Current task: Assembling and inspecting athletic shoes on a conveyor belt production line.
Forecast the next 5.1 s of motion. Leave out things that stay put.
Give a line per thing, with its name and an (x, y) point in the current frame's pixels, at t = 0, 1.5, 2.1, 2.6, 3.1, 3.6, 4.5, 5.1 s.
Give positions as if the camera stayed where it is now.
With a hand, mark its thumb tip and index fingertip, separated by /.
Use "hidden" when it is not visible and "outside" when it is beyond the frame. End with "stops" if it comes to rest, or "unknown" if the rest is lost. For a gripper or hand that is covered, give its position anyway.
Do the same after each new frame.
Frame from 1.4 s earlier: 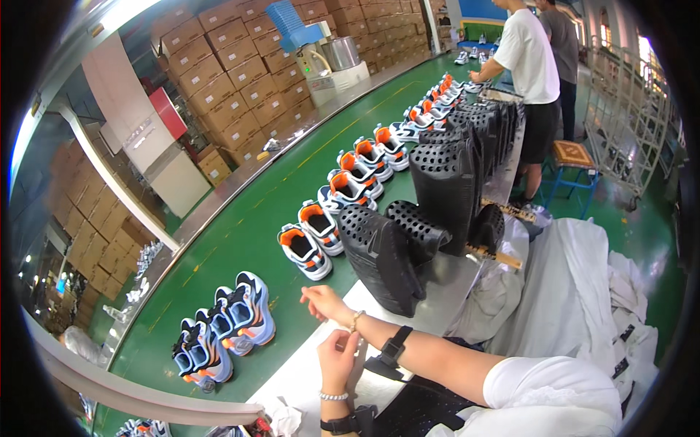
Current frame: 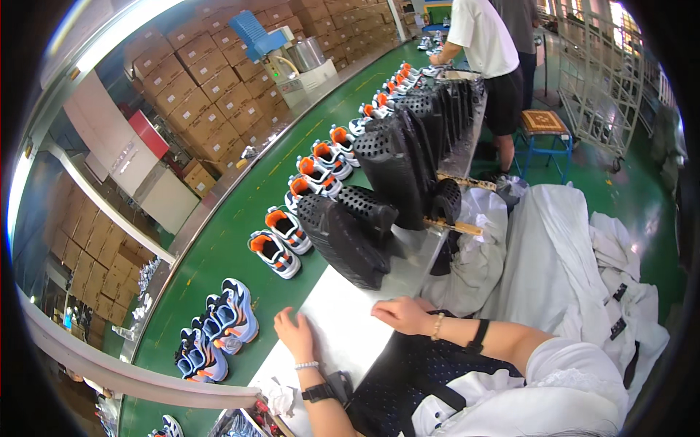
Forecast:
white and navy sneaker with orange lining: (273, 253) (273, 253) (273, 253) (273, 253) (273, 253) (270, 258) (281, 276) (283, 271)
black perforated insole: hidden hidden hidden hidden hidden hidden (404, 128) (279, 263)
left hand: (298, 316)/(290, 311) (293, 313)/(290, 310) (295, 311)/(291, 307) (293, 306)/(289, 301) (292, 307)/(289, 303) (295, 271)/(274, 252) (281, 264)/(268, 255) (303, 280)/(281, 281)
right hand: (376, 313)/(374, 312) (367, 307)/(373, 306) (369, 304)/(373, 304) (457, 243)/(437, 277) (533, 240)/(517, 255) (518, 199)/(509, 213) (404, 137)/(424, 124) (277, 263)/(285, 251)

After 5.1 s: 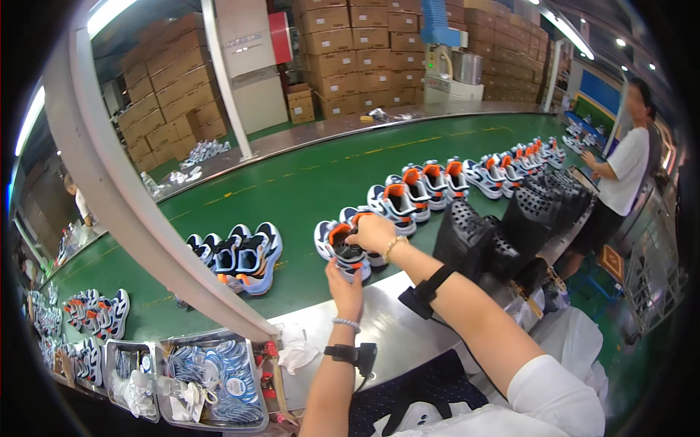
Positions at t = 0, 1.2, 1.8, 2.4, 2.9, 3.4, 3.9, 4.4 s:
white and navy sneaker with orange lining: (341, 249) (322, 249) (297, 263) stops
white and navy sneaker with orange lining: (364, 232) (364, 232) (358, 236) (356, 245) (348, 247) (348, 243) (346, 240) (337, 248)
black perforated insole: hidden hidden hidden hidden (428, 213) (359, 240) hidden hidden
left hand: (356, 272)/(335, 259) (321, 274)/(308, 261) (365, 231)/(360, 216) (375, 267)/(360, 256) (369, 272)/(358, 257) (372, 273)/(358, 258) (368, 274)/(355, 260) (355, 277)/(344, 261)
right hand: (347, 243)/(361, 235) (434, 291)/(424, 259) (568, 196)/(566, 189) unknown

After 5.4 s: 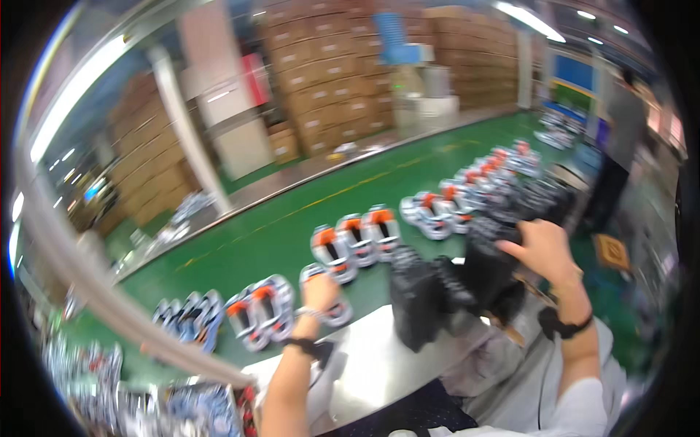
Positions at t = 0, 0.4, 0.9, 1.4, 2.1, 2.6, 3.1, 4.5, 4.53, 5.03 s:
white and navy sneaker with orange lining: (326, 295) (324, 287) (316, 292) (310, 293) (315, 289) (307, 295) (280, 300) stops
white and navy sneaker with orange lining: (332, 253) (332, 253) (332, 253) (332, 253) (332, 253) (332, 253) (326, 266) (333, 290) (332, 291) (322, 295)
black perforated insole: hidden (546, 206) (344, 283) hidden hidden hidden hidden hidden hidden hidden
black perforated insole: hidden hidden hidden hidden hidden hidden (523, 212) (371, 328) (373, 333) (391, 307)
left hand: (332, 282)/(326, 288) (347, 279)/(337, 267) (340, 310)/(318, 298) (341, 314)/(324, 303) (333, 314)/(317, 302) (329, 301)/(317, 283) (328, 278)/(320, 275) (340, 314)/(330, 302) (340, 313)/(331, 301) (342, 317)/(348, 321)
right hand: (505, 247)/(527, 241) (541, 218)/(551, 203) (349, 280)/(367, 273) (326, 287)/(334, 278) (315, 287)/(318, 288) (474, 271)/(478, 246) (529, 214)/(532, 202) (378, 336)/(396, 321) (382, 344)/(398, 329) (397, 322)/(403, 315)

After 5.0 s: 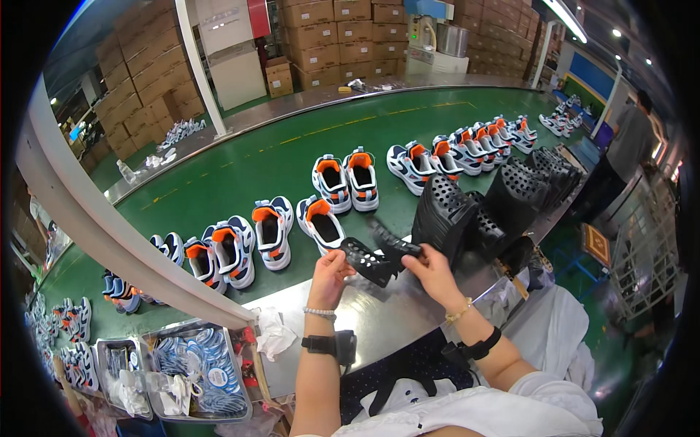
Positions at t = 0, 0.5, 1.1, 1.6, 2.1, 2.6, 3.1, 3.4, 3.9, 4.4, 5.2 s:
white and navy sneaker with orange lining: (330, 182) (330, 182) (330, 182) (330, 182) (322, 187) (345, 223) (341, 219) (342, 223) (335, 225) (326, 216) (303, 226)
white and navy sneaker with orange lining: (361, 179) (361, 179) (361, 179) (361, 179) (361, 179) (361, 179) (361, 179) (361, 179) (361, 179) (361, 179) (365, 210)
black perforated insole: (396, 245) (328, 226) hidden hidden hidden hidden hidden hidden hidden hidden hidden
black perforated insole: (367, 262) (387, 287) (387, 287) (387, 287) (387, 287) (387, 287) (387, 287) (387, 287) (387, 287) (403, 275) (442, 287)
black perforated insole: hidden hidden hidden hidden (539, 180) (546, 162) (358, 216) (342, 213) hidden hidden hidden
left hand: (341, 253)/(347, 258) (319, 259)/(312, 254) (337, 255)/(319, 242) (323, 246)/(306, 228) (328, 202)/(323, 194) (353, 212)/(342, 188) (342, 244)/(327, 229) (355, 246)/(340, 234) (354, 250)/(344, 237) (336, 240)/(327, 224) (367, 200)/(361, 193)
right hand: (403, 261)/(407, 255) (331, 227)/(338, 220) (311, 228)/(313, 226) (464, 259)/(457, 243) (536, 195)/(549, 200) (559, 184)/(572, 186) (364, 221)/(377, 208) (341, 223)/(347, 216) (332, 226)/(336, 223) (391, 292)/(390, 269) (440, 314)/(450, 288)

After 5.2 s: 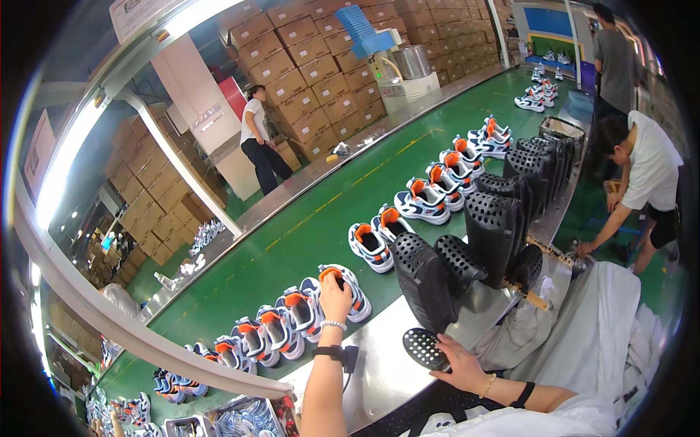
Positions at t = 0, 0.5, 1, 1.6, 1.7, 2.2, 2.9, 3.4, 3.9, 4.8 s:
white and navy sneaker with orange lining: (346, 292) (338, 299) (342, 296) (339, 294) (338, 292) (336, 295) (334, 299) (310, 305) (297, 315) (297, 315)
white and navy sneaker with orange lining: (371, 247) (371, 247) (371, 247) (371, 247) (371, 247) (371, 247) (371, 247) (371, 247) (359, 281) (352, 280)
black perforated insole: (427, 350) (389, 353) (331, 296) hidden hidden hidden hidden hidden hidden hidden
left hand: (344, 283)/(338, 278) (340, 318)/(329, 312) (360, 317)/(342, 305) (363, 318)/(344, 305) (362, 316)/(343, 304) (359, 314)/(347, 307) (354, 313)/(343, 309) (346, 306)/(335, 294) (383, 275)/(370, 289) (379, 297)/(359, 287)
right hand: (431, 375)/(437, 348) (410, 364)/(421, 344) (341, 301)/(346, 285) (348, 295)/(349, 287) (345, 289)/(347, 287) (337, 297)/(339, 291) (331, 295)/(339, 289) (441, 256)/(451, 241) (508, 198)/(528, 203) (491, 191)/(502, 171)

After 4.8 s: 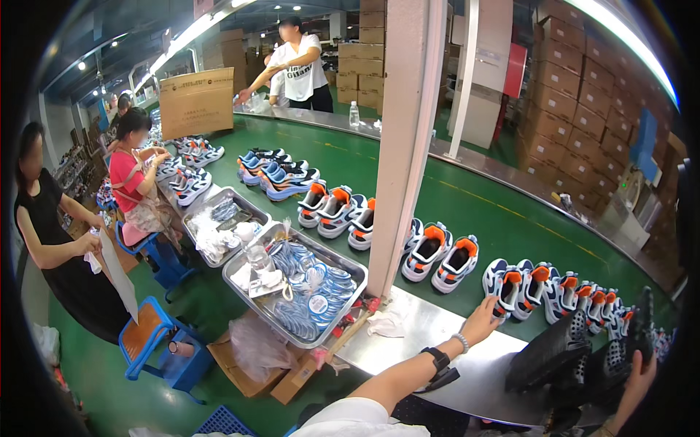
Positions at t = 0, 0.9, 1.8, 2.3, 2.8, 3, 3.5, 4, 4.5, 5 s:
white and navy sneaker with orange lining: (502, 286) (498, 286) (500, 284) (499, 284) (485, 286) (482, 286) (479, 284) (478, 274) stops
white and navy sneaker with orange lining: (532, 290) (532, 290) (532, 290) (532, 290) (532, 290) (532, 290) (532, 290) (509, 279) (513, 292) (513, 289)
black perforated insole: (642, 326) (509, 289) hidden hidden hidden hidden hidden hidden hidden hidden
black perforated insole: hidden hidden hidden hidden hidden hidden (640, 370) (593, 341) (525, 302) (514, 289)
left hand: (496, 317)/(497, 296) (488, 319)/(487, 297) (492, 315)/(492, 297) (496, 291)/(489, 279) (494, 286)/(488, 275) (479, 287)/(478, 273) (483, 284)/(473, 267) (508, 303)/(504, 297) (504, 322)/(504, 302) (499, 321)/(501, 301)
right hand: (627, 349)/(635, 347) (505, 290)/(520, 289) (497, 286)/(501, 289) (602, 352)/(606, 333) unknown

